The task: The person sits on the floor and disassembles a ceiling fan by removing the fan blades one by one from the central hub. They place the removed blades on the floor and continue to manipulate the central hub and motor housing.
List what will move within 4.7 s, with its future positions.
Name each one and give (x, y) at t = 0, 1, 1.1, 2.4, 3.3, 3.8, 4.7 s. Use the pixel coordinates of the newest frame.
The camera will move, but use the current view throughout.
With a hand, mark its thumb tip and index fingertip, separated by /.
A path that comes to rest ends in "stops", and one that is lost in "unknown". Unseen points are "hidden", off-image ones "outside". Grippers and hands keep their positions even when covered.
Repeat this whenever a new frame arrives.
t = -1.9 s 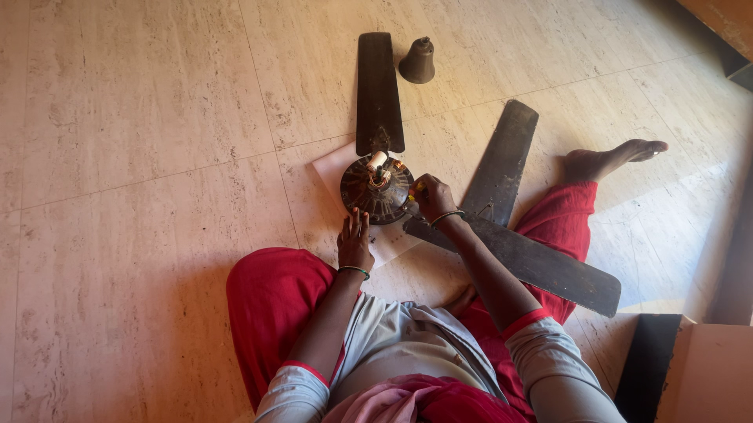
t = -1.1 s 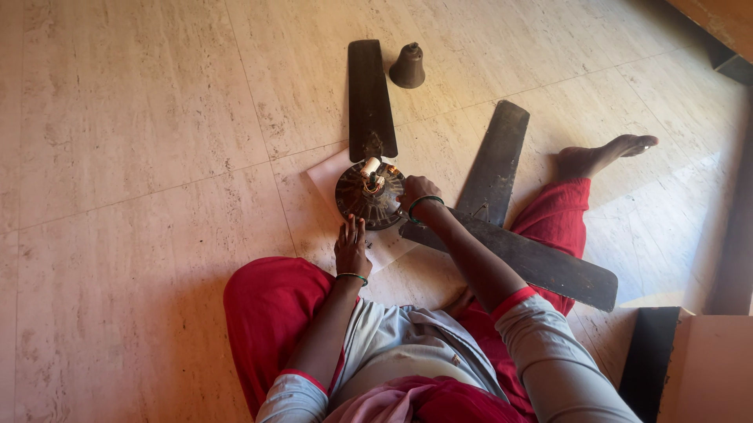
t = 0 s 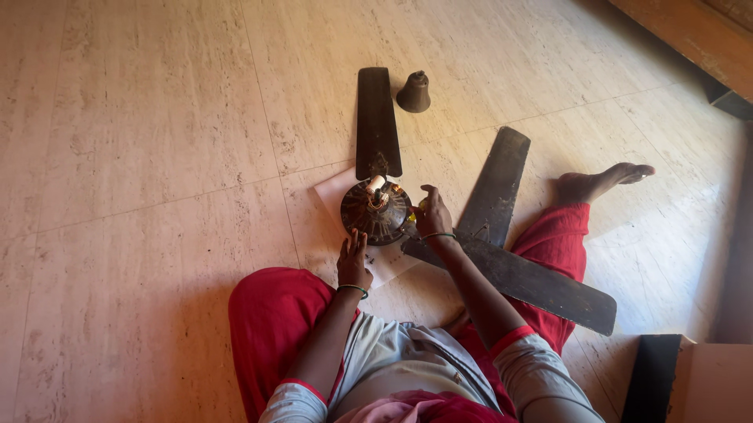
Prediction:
left hand: (362, 267)/(364, 232) (368, 265)/(370, 230) (368, 265)/(370, 230) (372, 270)/(379, 239) (376, 274)/(391, 249) (379, 273)/(389, 253) (377, 275)/(382, 249)
right hand: (412, 208)/(425, 189) (407, 210)/(410, 207) (407, 209)/(409, 204) (419, 205)/(418, 202) (421, 196)/(423, 202) (415, 204)/(411, 202) (418, 202)/(417, 199)

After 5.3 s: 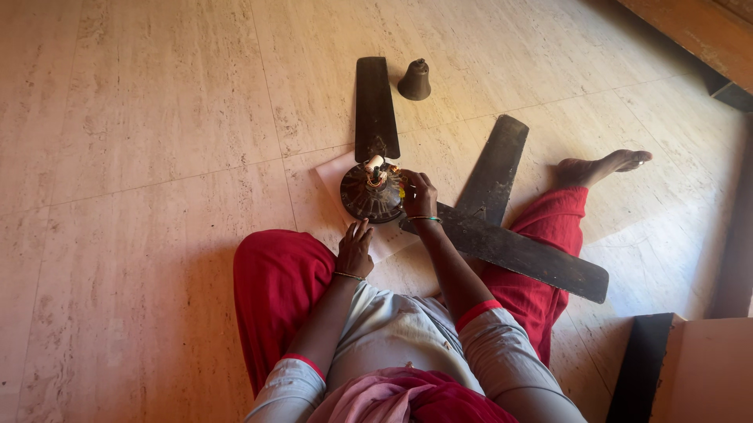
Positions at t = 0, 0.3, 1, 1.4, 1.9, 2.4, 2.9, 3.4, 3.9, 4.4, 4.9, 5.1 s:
left hand: (365, 254)/(371, 228) (368, 253)/(368, 223) (357, 235)/(352, 206) (358, 229)/(353, 206) (358, 232)/(356, 209) (359, 234)/(358, 210) (359, 232)/(358, 210) (361, 235)/(354, 207) (367, 239)/(356, 207) stops
right hand: (406, 183)/(403, 174) (404, 183)/(407, 178) (409, 190)/(411, 185) (386, 196)/(389, 187) (385, 194)/(388, 186) (381, 198)/(374, 189) (392, 195)/(389, 191) (398, 195)/(392, 183) (395, 199)/(390, 182) (393, 198)/(392, 187) (397, 189)/(396, 178) (400, 187)/(397, 176)

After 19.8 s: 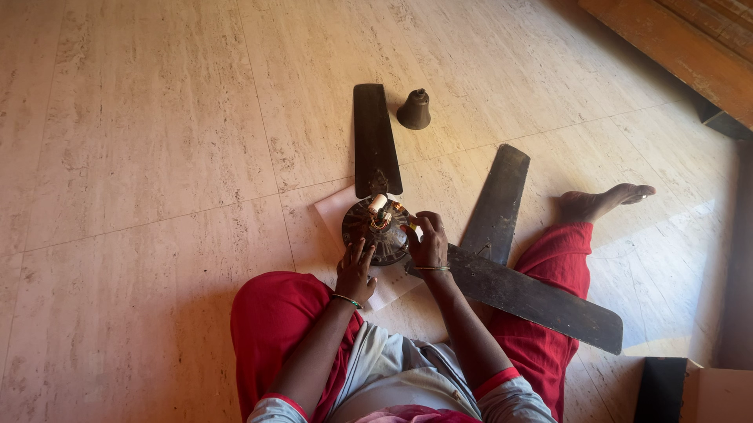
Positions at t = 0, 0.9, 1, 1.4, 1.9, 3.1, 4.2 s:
small yellow screwdriver: (413, 226) (453, 230) (465, 243) (417, 241) (412, 238) (421, 277) (417, 225)
right hand: (406, 226)/(413, 222) (470, 222)/(472, 217) (482, 223)/(480, 219) (419, 240)/(420, 237) (400, 247)/(403, 250) (420, 270)/(424, 261) (419, 221)/(416, 209)

